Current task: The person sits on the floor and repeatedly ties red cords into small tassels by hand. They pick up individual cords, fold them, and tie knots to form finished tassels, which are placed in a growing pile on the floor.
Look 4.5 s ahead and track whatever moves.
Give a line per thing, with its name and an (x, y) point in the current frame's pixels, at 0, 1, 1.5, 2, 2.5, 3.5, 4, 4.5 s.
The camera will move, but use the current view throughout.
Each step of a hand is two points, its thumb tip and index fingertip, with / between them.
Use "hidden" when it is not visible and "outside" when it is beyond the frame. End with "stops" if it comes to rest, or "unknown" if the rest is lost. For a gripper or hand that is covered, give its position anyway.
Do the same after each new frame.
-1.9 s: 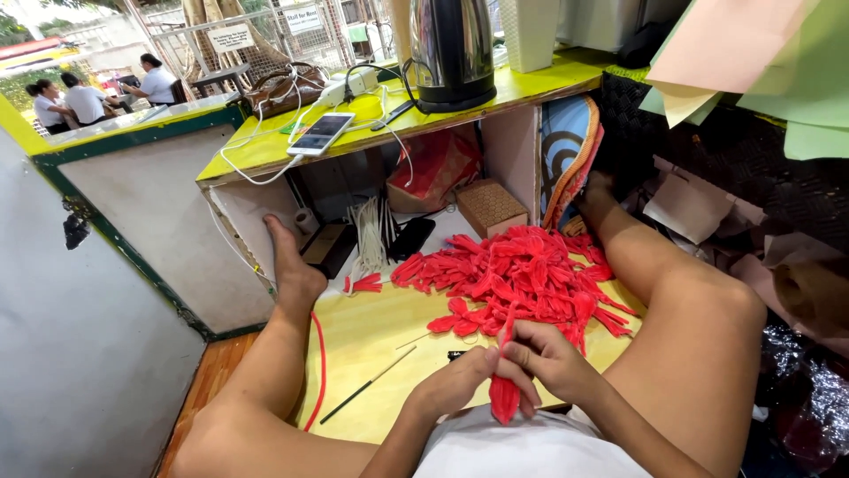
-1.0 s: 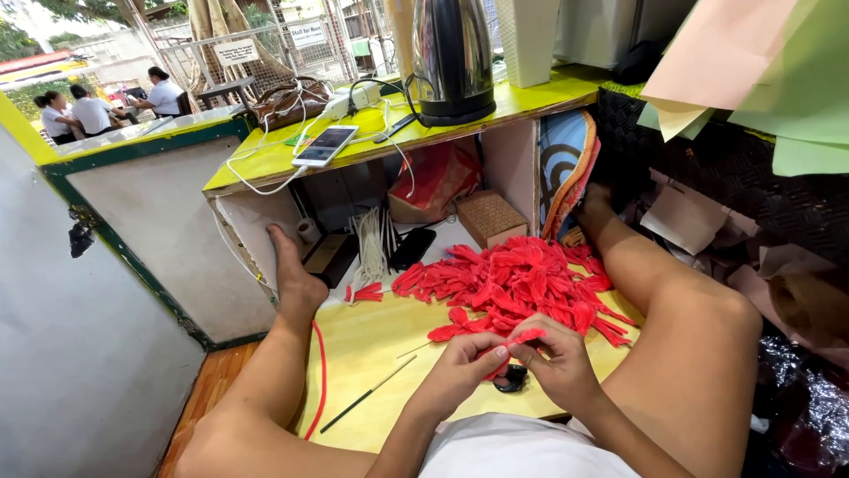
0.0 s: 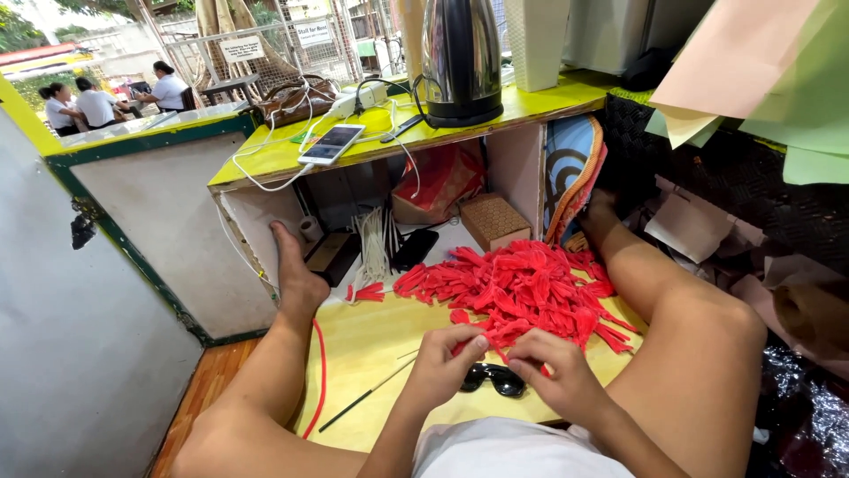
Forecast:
red pipe-cleaner tassel: (501, 351) (525, 400) (526, 342) (512, 389) (497, 344) (498, 353) (503, 342) (500, 345)
left hand: (487, 339)/(486, 355) (515, 401)/(506, 414) (517, 345)/(512, 354) (522, 380)/(519, 407) (493, 331)/(496, 331) (467, 314)/(513, 327) (485, 325)/(492, 317) (488, 333)/(485, 316)
right hand: (510, 363)/(509, 364) (518, 383)/(523, 388) (524, 351)/(521, 347) (527, 384)/(525, 374) (529, 378)/(512, 345) (504, 377)/(512, 398) (515, 364)/(515, 346) (522, 360)/(516, 346)

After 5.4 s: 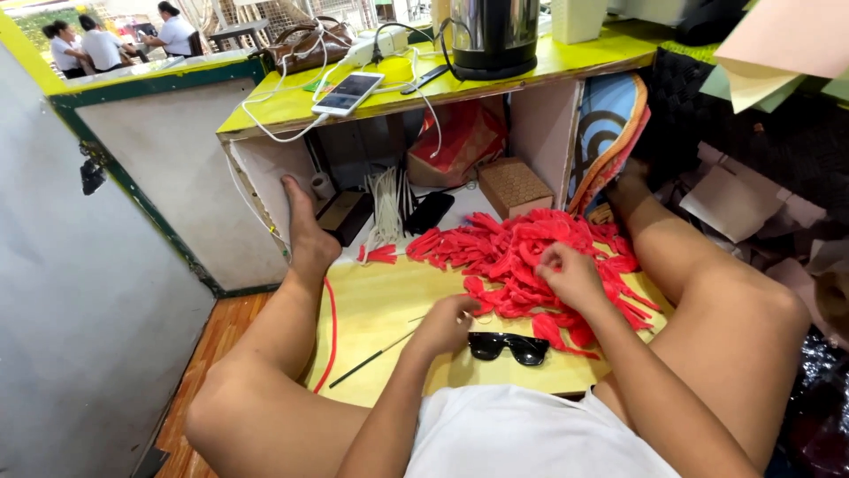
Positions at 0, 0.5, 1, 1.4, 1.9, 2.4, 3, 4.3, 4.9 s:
bunch of red pipe cleaners: hidden (501, 301) (501, 301) (489, 299) (493, 299) (505, 293) (505, 285) (520, 285) (502, 278)
left hand: (471, 319)/(482, 307) (426, 279)/(430, 262) (429, 278)/(432, 271) (437, 289)/(437, 289) (493, 315)/(487, 280) (491, 306)/(476, 248) (487, 293)/(489, 295) (510, 298)/(510, 302) (490, 290)/(490, 293)
right hand: (537, 271)/(538, 264) (530, 297)/(531, 297) (527, 279)/(525, 281) (503, 296)/(500, 293) (499, 308)/(492, 300) (528, 294)/(519, 279) (537, 287)/(534, 269) (523, 296)/(523, 287) (520, 297)/(512, 289)

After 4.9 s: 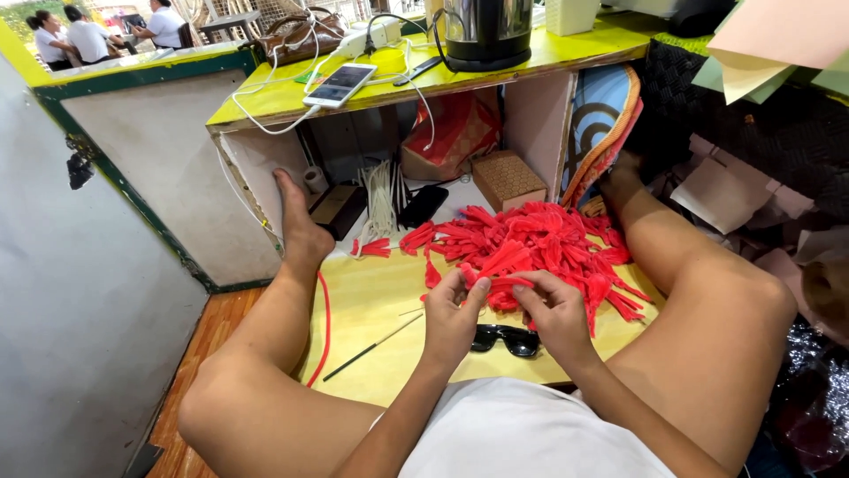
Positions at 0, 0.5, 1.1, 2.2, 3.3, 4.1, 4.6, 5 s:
bunch of red pipe cleaners: (499, 270) (502, 269) (506, 269) (481, 269) (498, 325) (480, 311) (474, 300) (504, 326)
left hand: (486, 282)/(487, 284) (511, 287)/(500, 277) (468, 268)/(473, 263) (476, 267)/(480, 267) (501, 314)/(496, 322) (473, 302)/(470, 313) (464, 288)/(462, 298) (503, 329)/(492, 332)
right hand: (516, 288)/(508, 280) (513, 291)/(506, 279) (531, 279)/(518, 275) (506, 302)/(506, 311) (539, 289)/(533, 295) (511, 308)/(511, 317) (490, 323)/(488, 331) (515, 312)/(511, 306)

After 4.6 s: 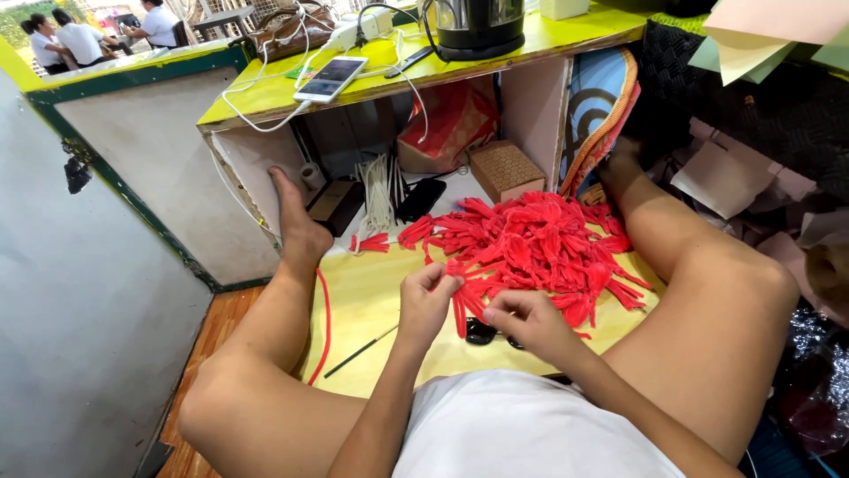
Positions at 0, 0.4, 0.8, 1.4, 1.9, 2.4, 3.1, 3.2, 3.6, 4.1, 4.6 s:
bunch of red pipe cleaners: (470, 292) (499, 317) (465, 302) (487, 268) (480, 267) (495, 279) (489, 271) (495, 273) (488, 275) (483, 269) (481, 273)
left hand: (459, 281)/(457, 291) (498, 320)/(487, 324) (468, 290)/(470, 299) (487, 275)/(487, 268) (480, 272)/(477, 272) (495, 277)/(493, 289) (489, 276)/(487, 273) (497, 282)/(493, 283) (492, 284)/(488, 275) (491, 275)/(482, 262) (487, 273)/(482, 265)
right hand: (485, 314)/(483, 323) (509, 304)/(505, 297) (556, 274)/(550, 288) (497, 303)/(495, 277) (559, 264)/(559, 259) (509, 291)/(515, 292) (596, 240)/(587, 260) (603, 233)/(593, 255) (534, 273)/(539, 262) (525, 281)/(523, 289) (518, 296)/(516, 293)

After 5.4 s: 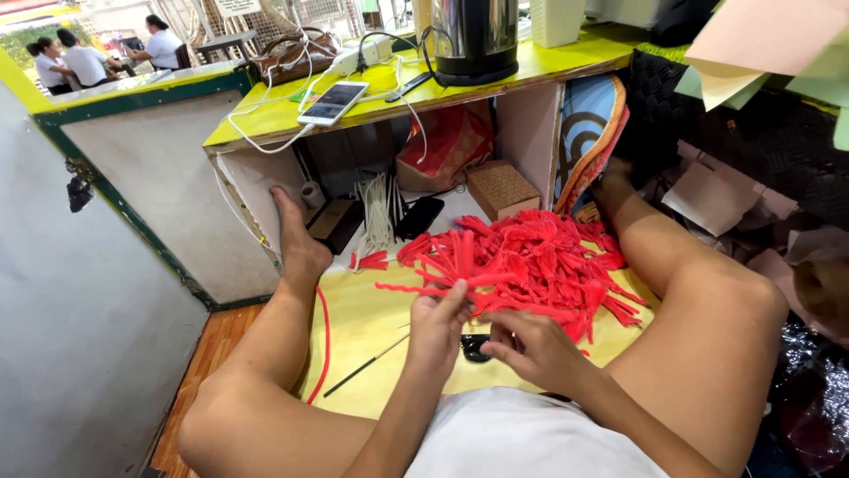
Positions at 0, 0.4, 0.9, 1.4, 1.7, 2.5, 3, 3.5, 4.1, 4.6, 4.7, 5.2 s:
bunch of red pipe cleaners: (462, 279) (508, 291) (507, 291) (503, 290) (487, 284) (507, 284) (536, 286) (522, 297) (537, 285) (517, 305) (519, 303) (522, 299)
left hand: (465, 282)/(470, 284) (513, 304)/(502, 292) (510, 303)/(504, 299) (504, 302)/(501, 303) (489, 290)/(491, 290) (507, 293)/(506, 296) (447, 274)/(472, 275) (440, 274)/(425, 310) (516, 327)/(539, 305) (497, 309)/(521, 290) (502, 315)/(521, 292) (508, 316)/(517, 309)
right hand: (483, 347)/(483, 325) (519, 300)/(520, 295) (516, 299)/(516, 299) (567, 271)/(544, 269) (586, 270)/(547, 272) (523, 307)/(517, 317) (537, 289)/(537, 283) (516, 307)/(518, 328) (541, 292)/(535, 302) (512, 325)/(512, 333) (524, 310)/(521, 313) (538, 294)/(539, 285)

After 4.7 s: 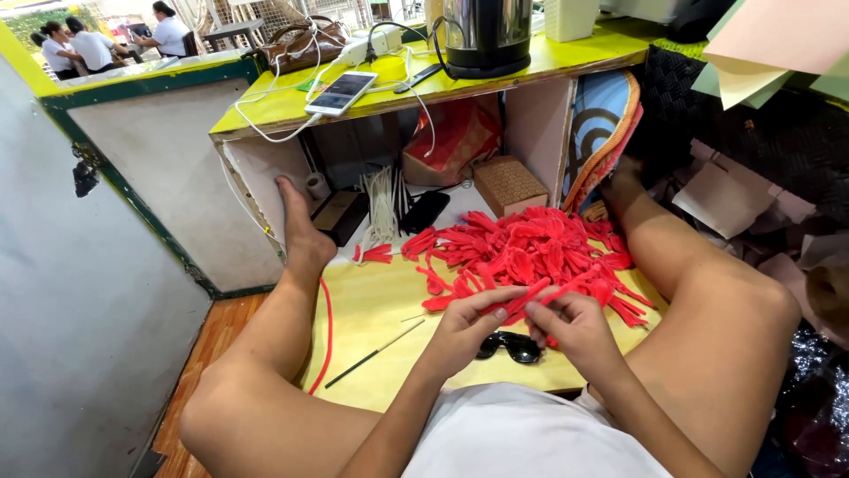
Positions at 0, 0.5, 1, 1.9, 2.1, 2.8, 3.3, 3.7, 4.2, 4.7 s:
bunch of red pipe cleaners: (523, 300) (526, 296) (534, 310) (551, 315) (544, 308) (523, 335) (523, 340) (522, 336) (524, 370) (504, 304)
left hand: (505, 312)/(526, 289) (511, 314)/(521, 307) (518, 323)/(532, 318) (520, 349)/(543, 347) (516, 342)/(540, 338) (533, 371)/(563, 358) (539, 379)/(567, 356) (544, 379)/(563, 368) (532, 334)/(555, 406) (475, 288)/(520, 277)
right hand: (528, 307)/(524, 311) (543, 292)/(543, 283) (555, 295)/(553, 301) (577, 275)/(572, 281) (568, 285)/(560, 278) (530, 318)/(532, 318) (529, 315)/(523, 318) (525, 323)/(522, 324) (509, 334)/(515, 345) (528, 307)/(520, 315)

